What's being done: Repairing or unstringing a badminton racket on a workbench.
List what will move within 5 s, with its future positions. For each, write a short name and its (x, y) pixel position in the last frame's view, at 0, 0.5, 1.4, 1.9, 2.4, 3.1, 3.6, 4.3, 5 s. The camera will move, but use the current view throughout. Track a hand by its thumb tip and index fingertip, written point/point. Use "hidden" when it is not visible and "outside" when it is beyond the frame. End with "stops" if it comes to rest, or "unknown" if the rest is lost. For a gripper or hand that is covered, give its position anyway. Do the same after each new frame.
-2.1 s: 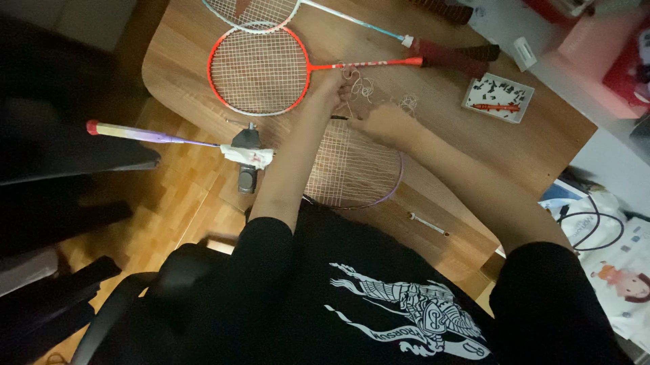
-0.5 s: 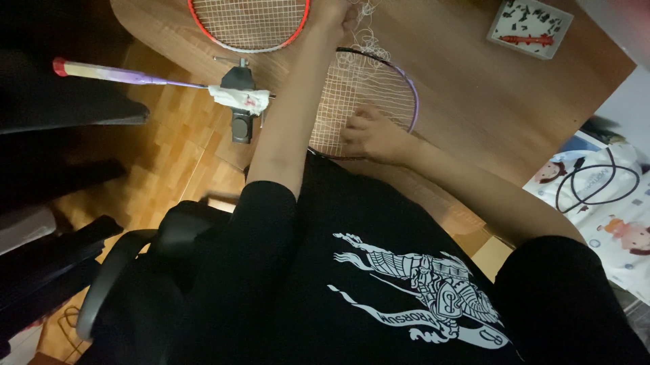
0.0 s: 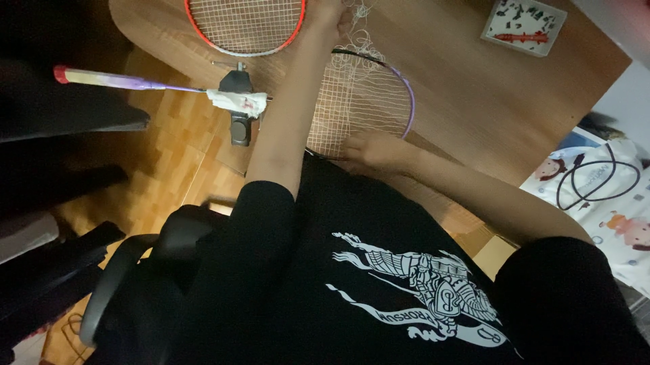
white racket string: (359, 43) (360, 32) (337, 32) (347, 152) (353, 139) (352, 143) (322, 165) (319, 143) (335, 158)
right hand: (347, 166)/(350, 157) (346, 158)/(339, 155) (376, 184)/(368, 185) (382, 210)/(380, 212) (378, 152)/(368, 155) (364, 213)/(356, 217) (410, 284)/(415, 300) (445, 188)/(442, 181) (362, 142)/(355, 140)

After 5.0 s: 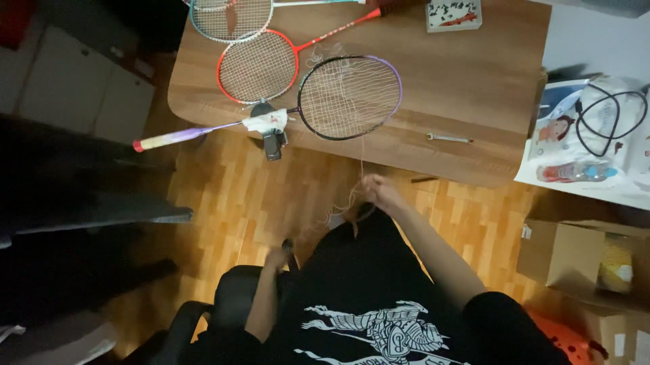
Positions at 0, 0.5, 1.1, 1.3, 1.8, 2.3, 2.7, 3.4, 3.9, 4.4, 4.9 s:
white racket string: (350, 198) (366, 175) (354, 187) (361, 217) (350, 195) (367, 155) (364, 160) (355, 169) (348, 169) (348, 162) (366, 166)
left hand: (295, 255)/(291, 254) (356, 145)/(362, 149) (351, 207)/(354, 212) (346, 236)/(348, 238) (305, 242)/(306, 246) (368, 141)/(366, 134) (364, 174)/(369, 180) (332, 228)/(331, 233) (321, 223)/(319, 228) stops
right hand: (368, 179)/(362, 179) (405, 263)/(403, 267) (430, 218)/(426, 218) (386, 177)/(381, 180) (366, 169)/(361, 176) (422, 241)/(414, 243) (447, 232)/(438, 227) (392, 144)/(386, 143) (504, 121)/(495, 120) (616, 105)/(617, 86) (422, 129)/(422, 129)

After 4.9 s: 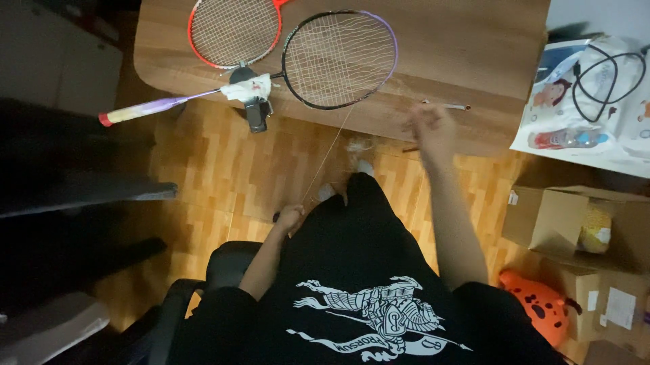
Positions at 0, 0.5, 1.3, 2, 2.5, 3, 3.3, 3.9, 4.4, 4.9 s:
white racket string: (353, 148) (340, 157) (336, 154) (336, 152) (339, 153) (336, 143) stops
right hand: (413, 110)/(414, 110) (371, 126)/(365, 125) (368, 126)/(361, 134) (365, 125)/(359, 132) (373, 121)/(366, 123) (381, 116)/(378, 120) (380, 116)/(378, 118) (375, 114)/(376, 118) (370, 116)/(369, 118) (369, 117)/(370, 121)

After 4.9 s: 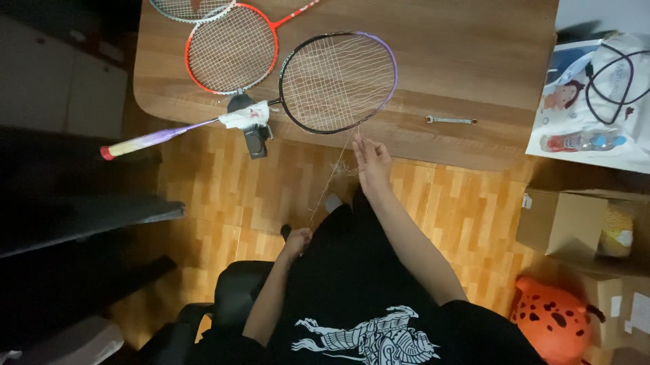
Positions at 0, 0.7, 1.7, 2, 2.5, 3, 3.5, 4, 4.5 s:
white racket string: (341, 168) (343, 167) (339, 164) (339, 163) (347, 167) (354, 163) stops
right hand: (369, 141)/(370, 145) (362, 138)/(369, 142) (356, 124)/(360, 118) (356, 119)/(359, 122) (359, 71)/(369, 78) (356, 48)/(354, 51) (358, 44)/(360, 50) (357, 42)/(358, 51) (352, 48)/(353, 54)

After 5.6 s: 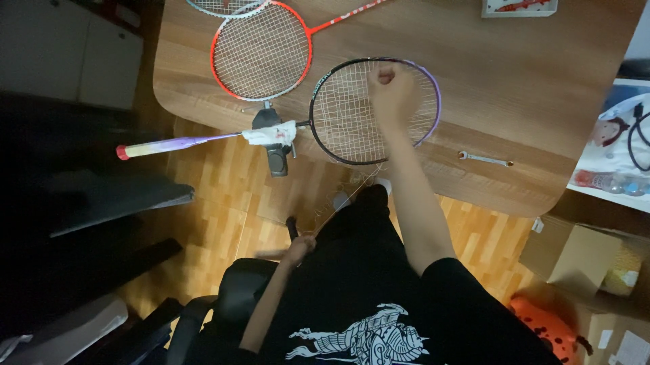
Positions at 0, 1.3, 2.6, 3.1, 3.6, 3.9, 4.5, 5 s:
right hand: (374, 74)/(374, 76) (379, 77)/(380, 77) (374, 75)/(373, 75) (377, 71)/(377, 72) (380, 72)/(382, 74) (378, 70)/(378, 72) (378, 63)/(378, 69) (379, 55)/(373, 49)

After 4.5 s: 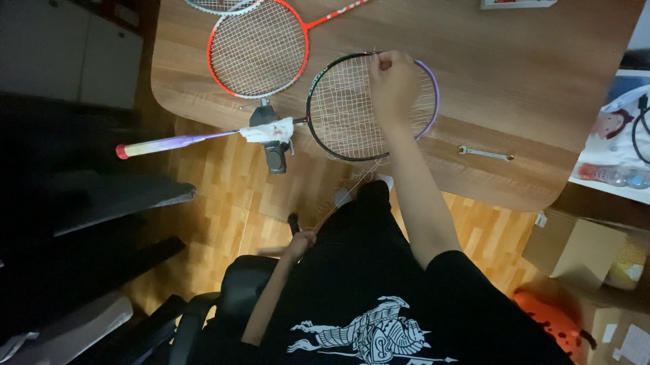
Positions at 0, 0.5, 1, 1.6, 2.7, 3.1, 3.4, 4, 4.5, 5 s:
white racket string: (359, 180) (359, 178) (364, 176) (352, 181) (368, 180) (367, 180) (355, 199) (352, 197) (356, 186) (364, 177)
left hand: (313, 237)/(314, 241) (315, 232)/(320, 234) (317, 233)/(320, 236) (317, 235)/(321, 236) (329, 249)/(337, 246) (332, 253)/(335, 248) (321, 261)/(323, 258) (315, 246)/(319, 245) (342, 209)/(331, 197) (369, 179)/(373, 176)
right hand: (376, 58)/(376, 64) (377, 50)/(372, 44) (411, 21)/(406, 19) outside (379, 56)/(395, 50) (369, 54)/(373, 61) (372, 37)/(371, 46) (361, 56)/(362, 61) (362, 62)/(362, 70) (355, 64)/(357, 71)

